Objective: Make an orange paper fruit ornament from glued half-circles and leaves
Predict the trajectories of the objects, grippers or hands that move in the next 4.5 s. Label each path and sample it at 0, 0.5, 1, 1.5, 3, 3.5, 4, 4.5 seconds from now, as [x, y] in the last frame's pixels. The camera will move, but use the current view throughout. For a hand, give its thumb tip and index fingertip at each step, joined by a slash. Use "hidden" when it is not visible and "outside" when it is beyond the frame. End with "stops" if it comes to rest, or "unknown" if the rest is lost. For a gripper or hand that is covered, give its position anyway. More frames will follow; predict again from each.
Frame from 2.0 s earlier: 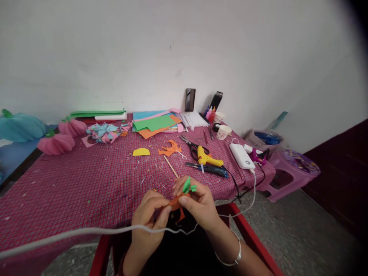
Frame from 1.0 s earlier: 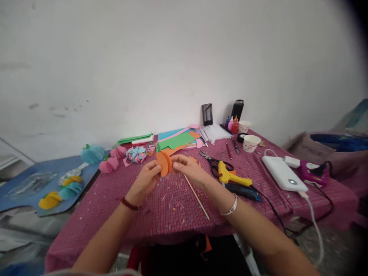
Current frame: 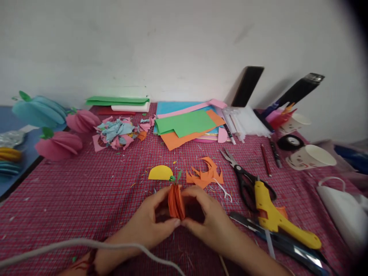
orange paper fruit ornament with green leaves: [176, 202] [173, 208] [180, 213] [181, 219] [174, 198] [172, 198] [176, 202] [181, 196]
left hand: [180, 221]/[188, 193] [178, 216]/[178, 216] [179, 218]/[181, 221] [172, 229]/[170, 246] [169, 206]/[166, 214] [171, 207]/[167, 218] [171, 210]/[164, 225] [169, 211]/[167, 222]
right hand: [185, 221]/[179, 200] [186, 236]/[181, 203] [177, 241]/[173, 199] [184, 253]/[173, 241] [167, 220]/[165, 193] [182, 206]/[179, 194] [184, 207]/[181, 201] [180, 204]/[181, 175]

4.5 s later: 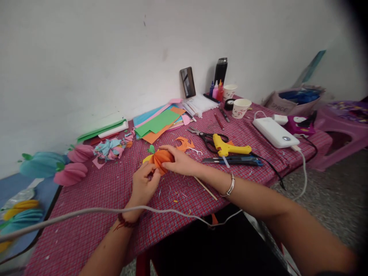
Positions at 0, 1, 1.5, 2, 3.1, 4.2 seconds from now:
orange paper fruit ornament with green leaves: [162, 159] [154, 160] [152, 163] [153, 163] [151, 168] [145, 167]
left hand: [158, 170]/[159, 176] [150, 163]/[152, 161] [148, 164]/[147, 164] [151, 165]/[145, 166] [152, 167]/[147, 165] [143, 164]/[145, 158]
right hand: [163, 164]/[158, 148] [168, 156]/[168, 157] [167, 159]/[167, 160] [164, 165]/[164, 165] [162, 167]/[157, 160] [159, 171]/[160, 174]

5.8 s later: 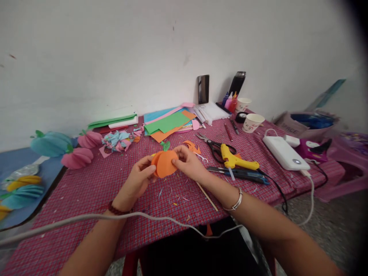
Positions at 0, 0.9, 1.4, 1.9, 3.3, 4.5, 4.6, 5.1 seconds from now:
orange paper fruit ornament with green leaves: [164, 163] [166, 162] [170, 171] [175, 176] [180, 177] stops
yellow hot glue gun: [233, 159] [233, 159] [233, 159] [233, 159] [233, 159] [232, 154] [244, 148] [207, 165]
left hand: [157, 166]/[159, 162] [159, 162]/[153, 158] [176, 180]/[168, 177] [167, 174]/[164, 180] [178, 181]/[177, 177] [174, 179]/[170, 185] [175, 181]/[169, 185] [175, 178]/[172, 185]
right hand: [172, 161]/[173, 155] [172, 158]/[181, 163] [173, 166]/[178, 173] [192, 174]/[187, 172] [201, 176]/[193, 175] [238, 162]/[231, 147] [243, 158]/[239, 142] [209, 168]/[202, 161]

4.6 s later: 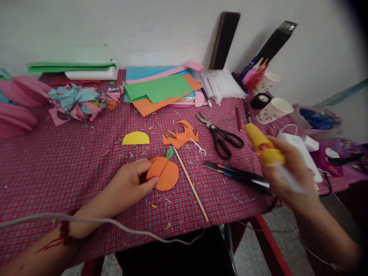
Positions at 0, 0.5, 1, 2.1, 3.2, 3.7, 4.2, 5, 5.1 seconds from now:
yellow hot glue gun: [266, 150] [207, 168] [200, 166] [196, 166] [198, 172] [203, 169] [210, 173] [208, 170] [210, 175]
right hand: [259, 163]/[259, 140] [212, 175]/[201, 159] [203, 173]/[193, 157] [200, 174]/[194, 161] [201, 182]/[193, 165] [203, 178]/[197, 164] [211, 186]/[202, 170] [208, 181]/[198, 173] [212, 188]/[201, 172]

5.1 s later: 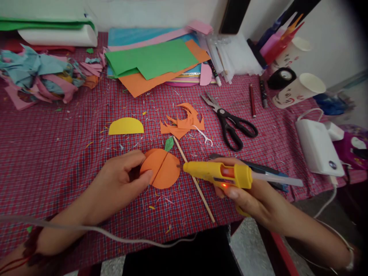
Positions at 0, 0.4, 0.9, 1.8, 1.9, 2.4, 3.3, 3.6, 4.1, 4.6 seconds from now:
yellow hot glue gun: [221, 175] [215, 191] [202, 189] [212, 181] [213, 176] [217, 185] [222, 180] [219, 184] [219, 176] [276, 178]
left hand: [154, 169]/[143, 181] [152, 176]/[150, 180] [150, 176]/[151, 180] [150, 176]/[144, 182] [150, 176]/[145, 182] [151, 175]/[148, 181] [151, 175]/[147, 181] [151, 175]/[149, 180] [151, 175]/[147, 181] [153, 184]/[164, 175]
right hand: [223, 191]/[207, 169] [218, 210]/[202, 186] [204, 209]/[189, 184] [214, 197]/[201, 172] [215, 193]/[204, 167] [220, 204]/[206, 172] [224, 198]/[210, 169] [221, 205]/[206, 179] [221, 194]/[208, 166] [261, 194]/[262, 154]

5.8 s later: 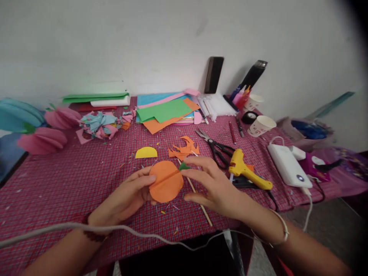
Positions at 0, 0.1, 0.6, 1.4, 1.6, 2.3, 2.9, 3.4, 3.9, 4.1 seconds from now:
orange paper fruit ornament with green leaves: [166, 181] [165, 180] [165, 181] [167, 182] [169, 184] [171, 184] [171, 181] [170, 188] stops
left hand: [160, 178]/[165, 172] [158, 177]/[164, 170] [159, 178]/[165, 173] [162, 178]/[168, 174] [164, 183]/[167, 183] [160, 179]/[168, 183] [158, 181]/[163, 176] [162, 181]/[167, 183] [163, 183]/[166, 184] [164, 185]/[168, 186]
right hand: [186, 196]/[180, 175] [183, 195]/[173, 175] [176, 198]/[164, 170] [181, 181]/[165, 170] [180, 178]/[169, 155] [173, 181]/[168, 164] [175, 179]/[169, 164] [173, 183]/[167, 174] [174, 184]/[171, 178] [174, 184]/[172, 182]

